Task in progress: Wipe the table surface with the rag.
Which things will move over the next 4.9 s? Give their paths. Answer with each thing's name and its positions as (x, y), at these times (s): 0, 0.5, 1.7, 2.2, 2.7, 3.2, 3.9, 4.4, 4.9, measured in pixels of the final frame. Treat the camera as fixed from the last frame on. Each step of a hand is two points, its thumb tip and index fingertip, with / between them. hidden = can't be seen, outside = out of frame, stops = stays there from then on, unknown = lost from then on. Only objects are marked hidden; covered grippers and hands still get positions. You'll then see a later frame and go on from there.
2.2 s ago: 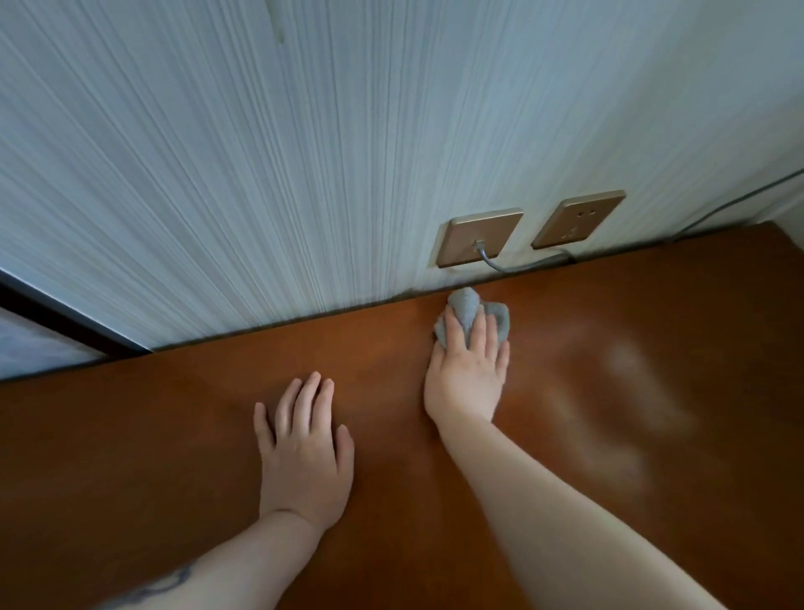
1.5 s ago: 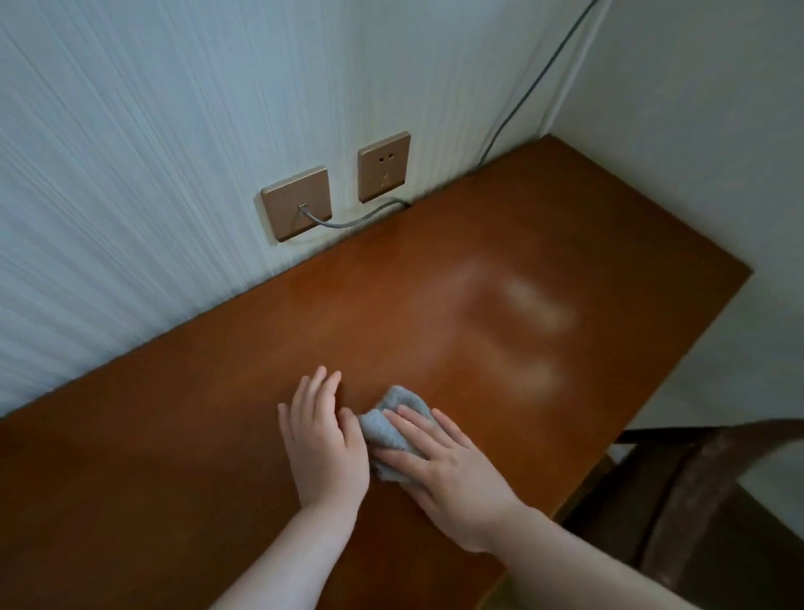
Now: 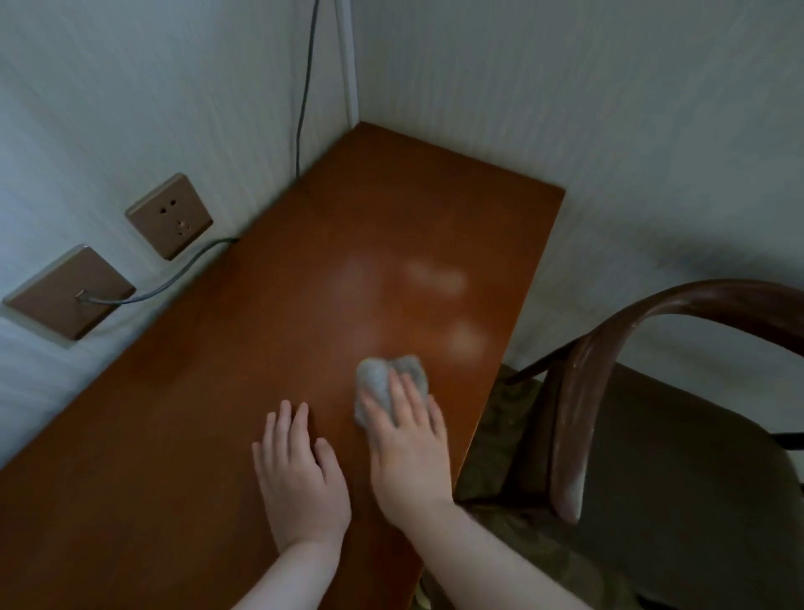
gray rag: (389, 390) (353, 382) (307, 407) (292, 398) (275, 382) (287, 338) (309, 390) (299, 395) (237, 376)
left hand: (313, 438)/(303, 410) (312, 439)/(306, 412) (231, 427)/(207, 405) (229, 422)/(208, 404) (232, 422)/(208, 406) (232, 422)/(209, 407) (229, 420)/(209, 405) (232, 422)/(214, 407) (231, 428)/(190, 408)
right hand: (370, 430)/(360, 386) (334, 417)/(329, 379) (327, 449)/(307, 435) (311, 437)/(273, 420) (282, 420)/(252, 398) (279, 371)/(260, 348) (332, 421)/(295, 411) (321, 429)/(282, 423) (247, 410)/(214, 400)

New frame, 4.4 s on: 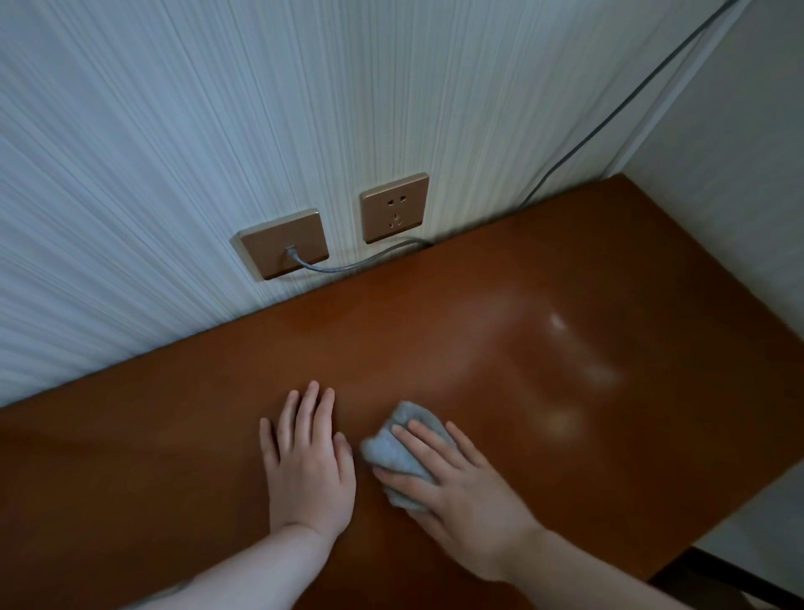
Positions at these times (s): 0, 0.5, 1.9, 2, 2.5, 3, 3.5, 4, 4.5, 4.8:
gray rag: (407, 452) (365, 393) (625, 497) (582, 517) (598, 490) (643, 500) (644, 455) (663, 446) (678, 465) (592, 527)
left hand: (338, 433)/(329, 398) (334, 436)/(313, 391) (450, 513)/(455, 469) (448, 514)/(456, 470) (446, 513)/(454, 469) (507, 506)/(512, 464) (509, 505)/(505, 457) (505, 504)/(505, 458) (539, 485)/(548, 446) (530, 469)/(521, 430)
right hand: (409, 505)/(378, 469) (356, 436)/(335, 402) (590, 501)/(604, 459) (536, 528)/(548, 482) (552, 492)/(574, 453) (601, 498)/(623, 458) (606, 457)/(617, 419) (619, 445)/(647, 414) (642, 466)/(661, 428) (582, 583)/(563, 525)

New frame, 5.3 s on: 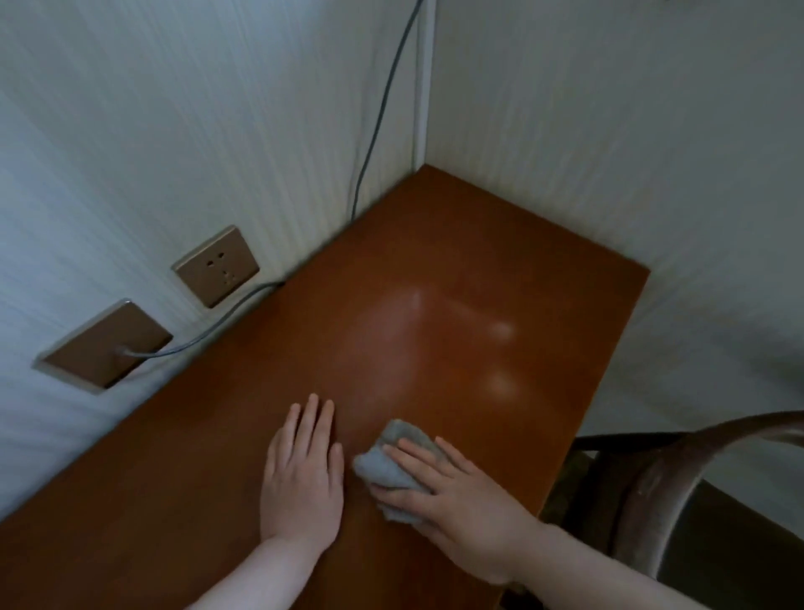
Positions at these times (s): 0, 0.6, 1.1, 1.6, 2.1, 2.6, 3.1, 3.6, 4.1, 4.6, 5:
gray rag: (398, 467) (390, 439) (386, 430) (372, 415) (296, 400) (268, 377) (231, 376) (249, 381) (295, 357) (384, 406) (512, 392)
left hand: (334, 442)/(325, 406) (321, 442)/(317, 408) (312, 435)/(302, 407) (270, 430)/(256, 397) (231, 423)/(206, 404) (228, 422)/(208, 406) (234, 419)/(208, 405) (233, 424)/(209, 405) (234, 423)/(207, 404) (300, 429)/(294, 393) (443, 462)/(422, 418)
right hand: (405, 518)/(366, 487) (410, 484)/(376, 458) (399, 471)/(370, 444) (388, 448)/(354, 428) (307, 440)/(273, 423) (286, 410)/(250, 396) (250, 402)/(214, 392) (260, 413)/(233, 397) (289, 390)/(274, 354) (366, 434)/(359, 391) (483, 408)/(492, 367)

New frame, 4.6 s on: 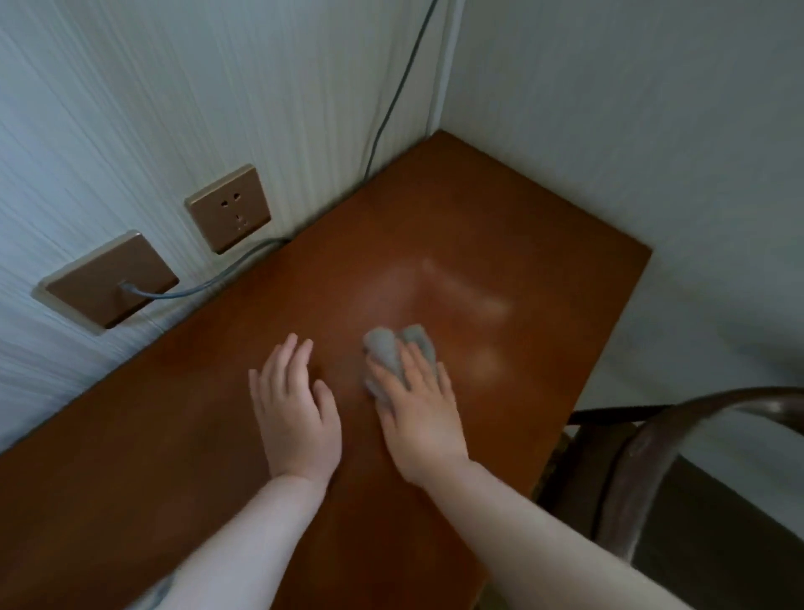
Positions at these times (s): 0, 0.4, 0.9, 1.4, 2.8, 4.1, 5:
gray rag: (398, 361) (523, 353) (545, 327) (544, 335) (559, 332) (607, 231) (549, 281)
left hand: (312, 379)/(306, 345) (455, 416)/(433, 376) (455, 415)/(432, 380) (458, 379)/(442, 350) (508, 338)/(504, 317) (508, 343)/(506, 321) (431, 313)/(407, 289)
right hand: (380, 387)/(373, 345) (493, 368)/(503, 329) (522, 344)/(525, 309) (534, 359)/(519, 326) (567, 366)/(538, 338) (580, 242)/(588, 219) (546, 304)/(529, 276)

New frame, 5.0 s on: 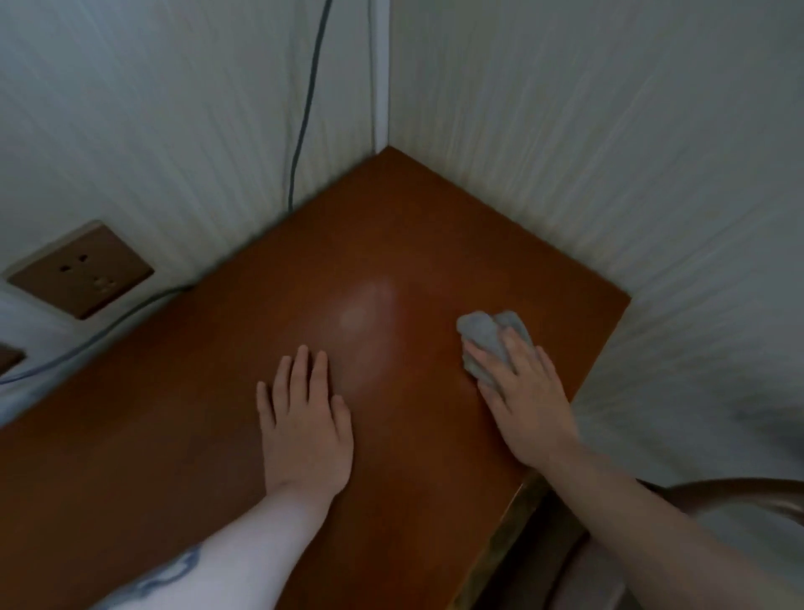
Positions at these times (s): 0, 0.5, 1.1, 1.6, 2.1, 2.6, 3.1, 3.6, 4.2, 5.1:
gray rag: (492, 345) (472, 347) (408, 317) (378, 318) (414, 322) (404, 342) (376, 397) (298, 395) (270, 316) (232, 343)
left hand: (336, 391)/(321, 353) (335, 393)/(321, 357) (286, 426)/(269, 387) (284, 428)/(266, 386) (284, 427)/(269, 386) (285, 426)/(268, 386) (251, 436)/(227, 388) (183, 393)/(161, 360) (189, 395)/(169, 366) (188, 395)/(168, 368)
right hand: (486, 375)/(470, 337) (469, 376)/(449, 343) (390, 344)/(384, 306) (365, 345)/(355, 310) (403, 353)/(390, 320) (397, 373)/(377, 337) (377, 436)/(348, 401) (320, 427)/(278, 416) (279, 344)/(248, 323) (254, 370)/(218, 360)

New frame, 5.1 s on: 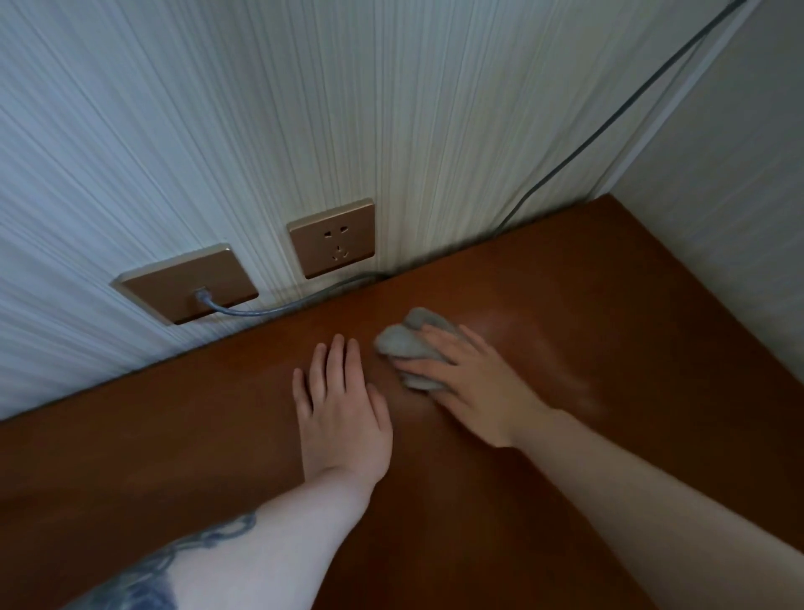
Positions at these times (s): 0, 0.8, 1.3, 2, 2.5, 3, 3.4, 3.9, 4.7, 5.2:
gray rag: (418, 347) (577, 319) (553, 272) (466, 302) (462, 286) (475, 278) (549, 259) (623, 312) (729, 432) outside
left hand: (367, 383)/(350, 346) (459, 325)/(453, 279) (467, 320)/(454, 284) (434, 315)/(414, 281) (449, 302)/(425, 282) (459, 312)/(439, 279) (451, 310)/(435, 284) (526, 351)/(519, 316) (595, 381)/(596, 341) (678, 416)/(672, 378)
right hand: (431, 384)/(399, 358) (540, 328)/(557, 292) (530, 292)/(532, 256) (473, 336)/(441, 311) (471, 323)/(439, 298) (470, 310)/(445, 280) (521, 275)/(528, 242) (583, 323)/(598, 286) (716, 465)/(698, 418) outside/(773, 449)

